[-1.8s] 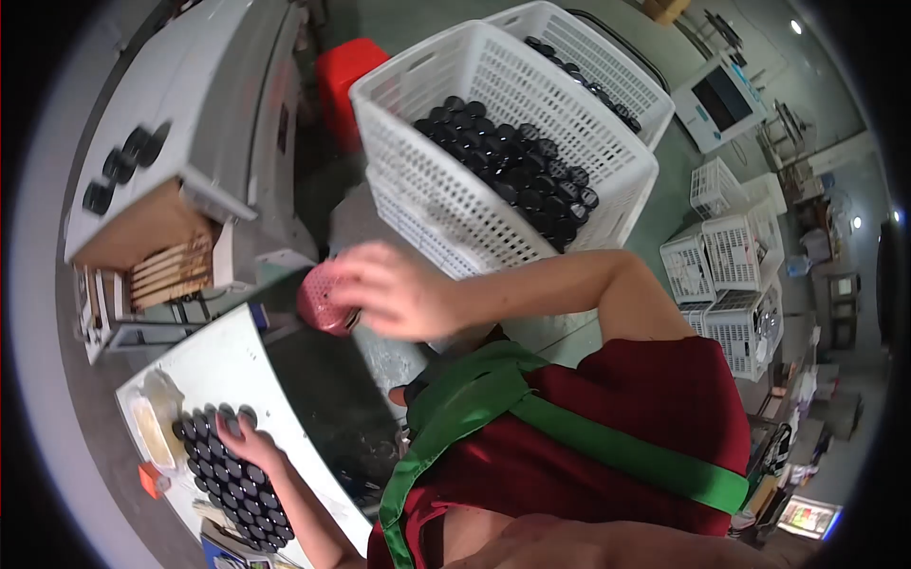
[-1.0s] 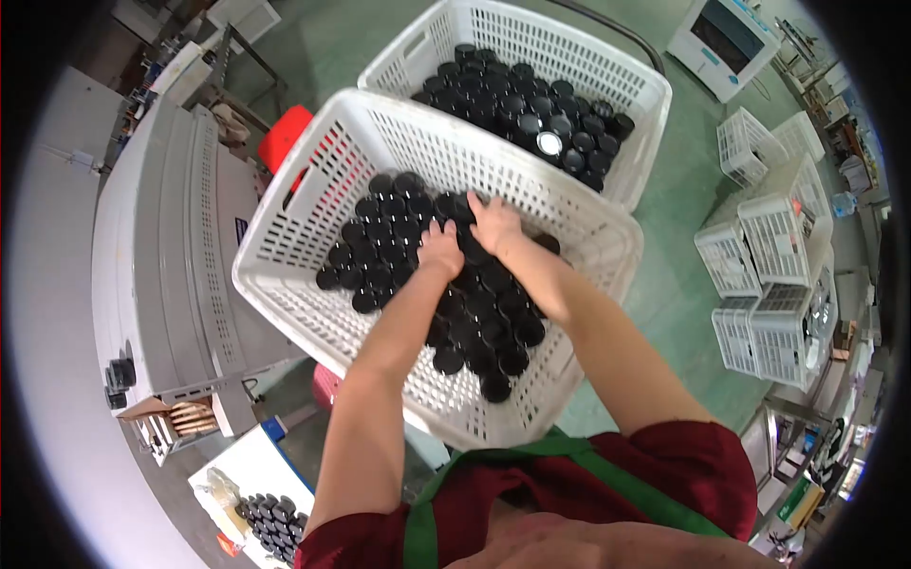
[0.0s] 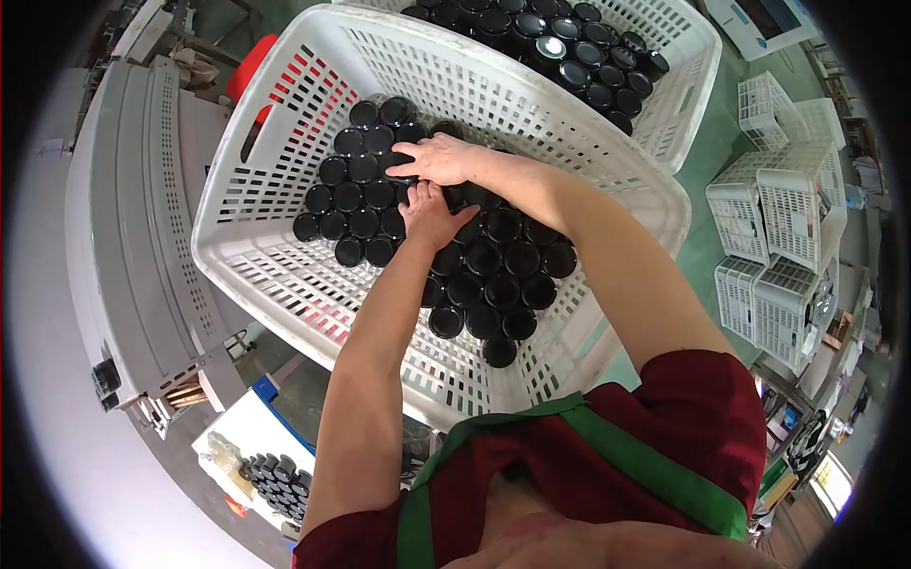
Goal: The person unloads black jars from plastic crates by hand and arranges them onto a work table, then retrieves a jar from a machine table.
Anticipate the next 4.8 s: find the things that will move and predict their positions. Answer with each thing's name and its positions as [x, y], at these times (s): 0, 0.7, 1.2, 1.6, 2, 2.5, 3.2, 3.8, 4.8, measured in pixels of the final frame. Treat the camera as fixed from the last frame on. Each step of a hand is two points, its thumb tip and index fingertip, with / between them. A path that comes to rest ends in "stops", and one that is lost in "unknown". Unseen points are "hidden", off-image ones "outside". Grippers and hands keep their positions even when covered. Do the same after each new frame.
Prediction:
pair of black jars: [407, 125] [417, 124] [397, 120] [502, 200] [609, 257] [426, 463] [302, 525] [342, 542] [360, 539]
pair of black jars: hidden hidden [416, 185] [415, 187] [424, 183] [234, 403] [344, 550] stops
left hand: [474, 210]/[430, 180] [494, 205]/[465, 169] [457, 198]/[441, 161] [432, 207]/[423, 160] [440, 200]/[432, 154] [261, 399]/[186, 367] [339, 543]/[336, 552] [342, 540]/[349, 551] [384, 557]/[387, 551]
right hand: [420, 173]/[390, 175] [420, 164]/[397, 139] [383, 147]/[365, 107] [502, 210]/[482, 132] [615, 262]/[629, 176] [396, 516]/[339, 404] [306, 533]/[288, 526] [344, 548]/[333, 547] [367, 544]/[363, 551]

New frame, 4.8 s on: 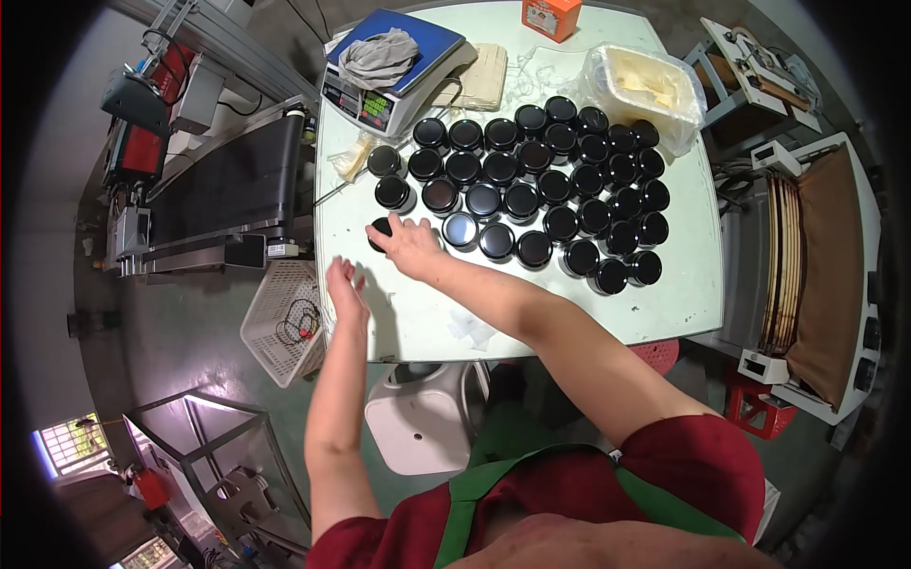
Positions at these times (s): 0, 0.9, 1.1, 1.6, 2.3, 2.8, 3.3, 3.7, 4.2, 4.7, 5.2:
pair of black jars: hidden hidden hidden hidden [668, 540] [676, 535] [686, 535] [678, 543] [689, 562] outside [717, 560]
pair of black jars: hidden hidden hidden hidden [655, 541] [667, 528] [679, 530] [675, 528] [676, 539] outside [686, 472]
left hand: [334, 259]/[338, 256] [602, 384]/[600, 361] [719, 518]/[726, 509] [676, 558]/[682, 554] [640, 549]/[665, 535] [655, 533]/[671, 525] [666, 537]/[684, 529] [661, 533]/[675, 533] [664, 549]/[681, 537] outside/[747, 556] [692, 487]/[691, 444]
right hand: [389, 254]/[370, 228] [629, 404]/[637, 379] [756, 537]/[768, 532] [660, 568]/[665, 564] [666, 539]/[681, 532] [674, 532]/[690, 528] [683, 531]/[697, 531] [679, 538]/[694, 537] [689, 564]/[700, 564] outside [716, 564]/[753, 537]

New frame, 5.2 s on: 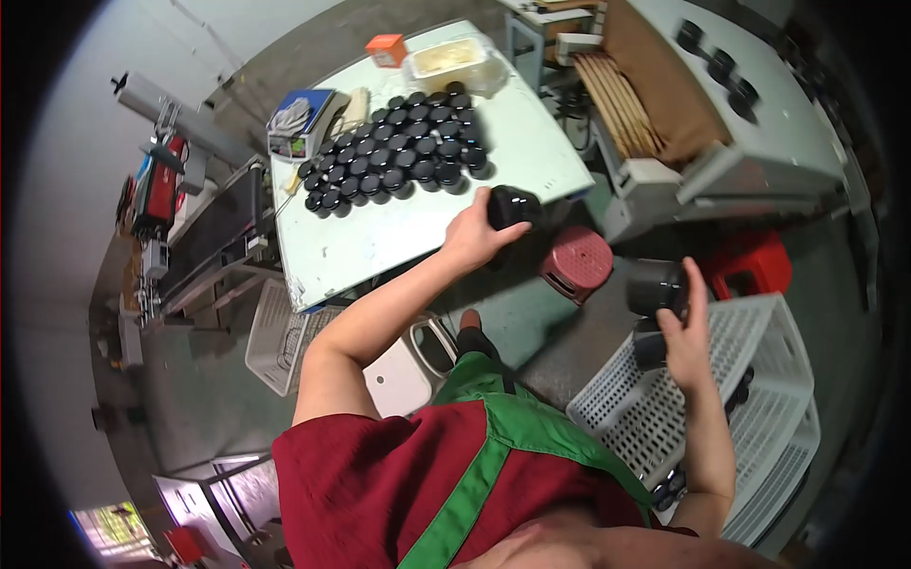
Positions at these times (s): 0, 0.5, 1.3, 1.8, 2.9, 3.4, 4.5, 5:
pair of black jars: [655, 310] [368, 213] [340, 220] stops
pair of black jars: [508, 222] [306, 233] [291, 206] [296, 194] hidden hidden hidden hidden
left hand: [525, 231]/[488, 195] [315, 223]/[292, 231] [298, 194]/[280, 207] [304, 186]/[284, 196] [731, 450]/[749, 446] [673, 461]/[695, 439] [672, 448]/[696, 436] [679, 431]/[703, 431]
right hand: [658, 314]/[686, 258] [365, 228]/[346, 200] [332, 232]/[318, 213] [406, 243]/[389, 228] [706, 480]/[717, 468] [679, 468]/[697, 454] [683, 458]/[704, 442] [690, 454]/[708, 440]

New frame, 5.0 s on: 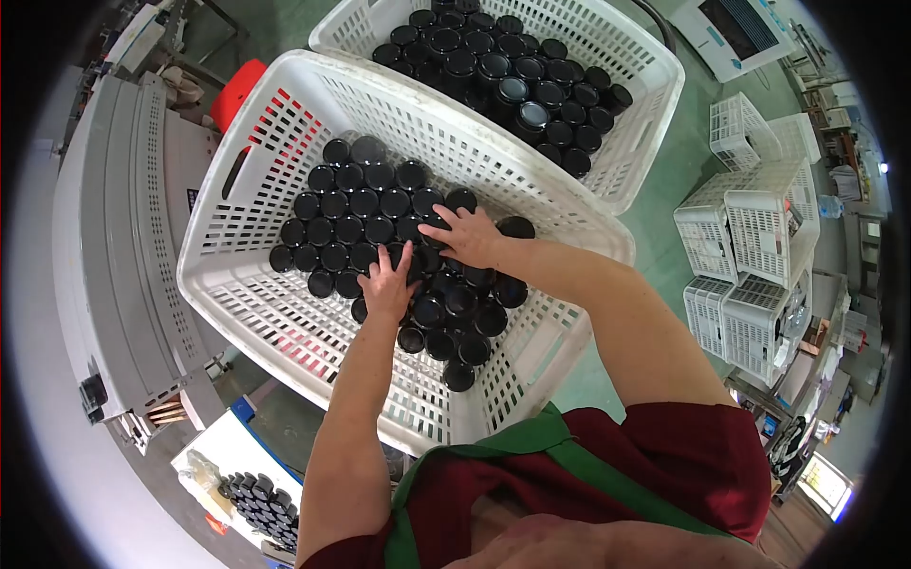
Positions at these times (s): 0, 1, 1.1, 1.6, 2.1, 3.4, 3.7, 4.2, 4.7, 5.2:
pair of black jars: [453, 235] [338, 322] [286, 406] [289, 533] [310, 540] [220, 483] [220, 482] hidden hidden hidden
pair of black jars: [399, 270] [242, 420] [245, 485] [351, 554] [371, 554] [369, 554] [369, 554] [349, 560] hidden hidden
left hand: [414, 285]/[408, 243] [249, 446]/[191, 435] [251, 513]/[206, 502] [337, 565]/outside [355, 564]/outside [356, 566]/outside [356, 566]/outside [334, 565]/outside [265, 509]/[236, 499] [438, 354]/[415, 296]
right hand: [445, 255]/[419, 232] [306, 342]/[285, 259] [253, 440]/[209, 366] [281, 536]/[253, 520] [308, 543]/[288, 532] [222, 483]/[211, 475] [211, 484]/[205, 474] [272, 532]/[263, 535] [420, 286]/[413, 257] [474, 326]/[431, 287]

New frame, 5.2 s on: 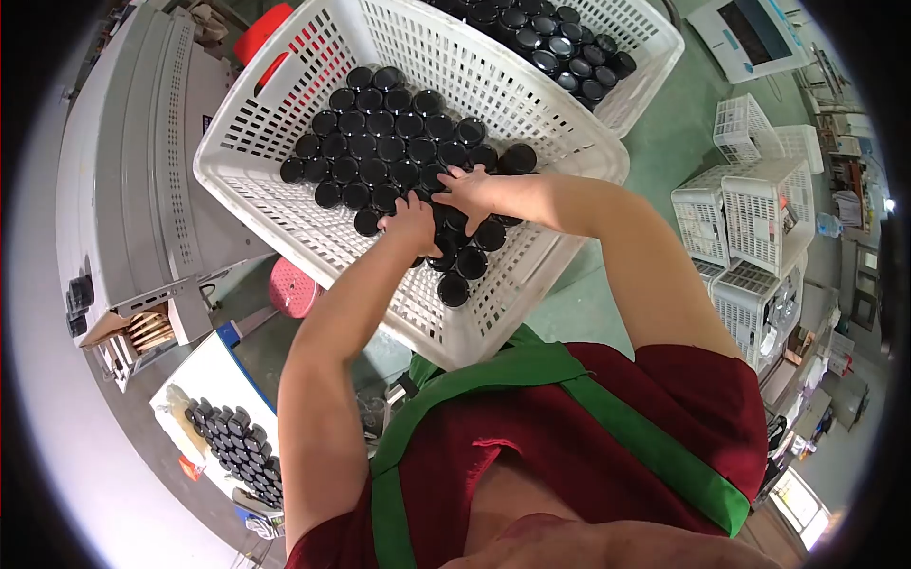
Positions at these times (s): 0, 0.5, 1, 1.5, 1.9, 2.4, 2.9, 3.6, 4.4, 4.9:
pair of black jars: hidden [467, 181] [455, 173] [464, 135] [463, 121] [215, 393] [217, 401] [213, 410] [212, 414] hidden
pair of black jars: hidden [435, 227] [436, 212] [438, 194] [341, 157] [229, 437] [301, 495] [345, 516] [346, 510] [333, 513]
left hand: [437, 259]/[421, 203] [438, 261]/[449, 201] [430, 249]/[460, 215] [440, 224]/[451, 187] [368, 157]/[316, 135] [221, 435]/[217, 438] [292, 492]/[299, 496] [334, 516]/[350, 523] [335, 513]/[353, 522] [331, 507]/[341, 512]
right hand: [474, 236]/[436, 198] [471, 202]/[448, 169] [455, 192]/[436, 158] [457, 138]/[469, 98] [464, 110]/[466, 66] [199, 408]/[186, 378] [212, 413]/[202, 393] [211, 426]/[195, 408] [271, 396]/[252, 389] [246, 421]/[224, 409]

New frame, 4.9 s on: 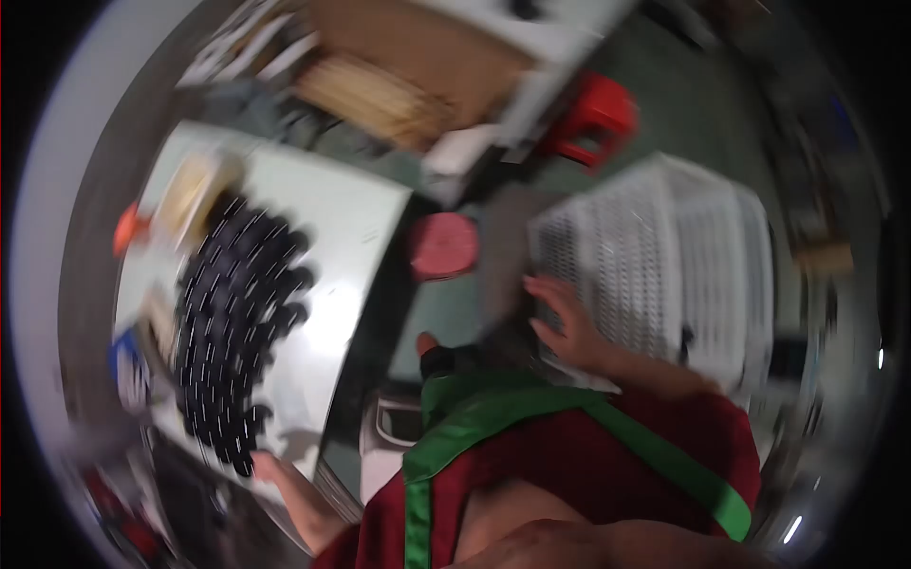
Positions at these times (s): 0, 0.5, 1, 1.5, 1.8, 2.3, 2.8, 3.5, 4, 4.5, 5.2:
pair of black jars: hidden hidden hidden hidden hidden [665, 333] [674, 306] [751, 332] [735, 313] [384, 294] [291, 199]
pair of black jars: hidden hidden hidden hidden hidden [652, 320] [655, 310] [704, 298] [629, 286] [289, 415] [313, 451]
left hand: [254, 449]/[255, 461] [695, 291]/[702, 263] [635, 375]/[645, 358] [617, 376]/[630, 379] [623, 371]/[638, 365] [648, 339]/[661, 315] [645, 331]/[656, 312] [703, 312]/[698, 283] [647, 283]/[599, 243] [292, 400]/[261, 404] [323, 445]/[296, 446]
right hand: [535, 325]/[530, 289] [725, 321]/[729, 310] [662, 364]/[653, 335] [663, 352]/[659, 333] [663, 363]/[657, 340] [659, 339]/[665, 314] [669, 310]/[676, 289] [762, 321]/[758, 307] [751, 291]/[735, 261] [355, 282]/[358, 250] [278, 198]/[273, 175]

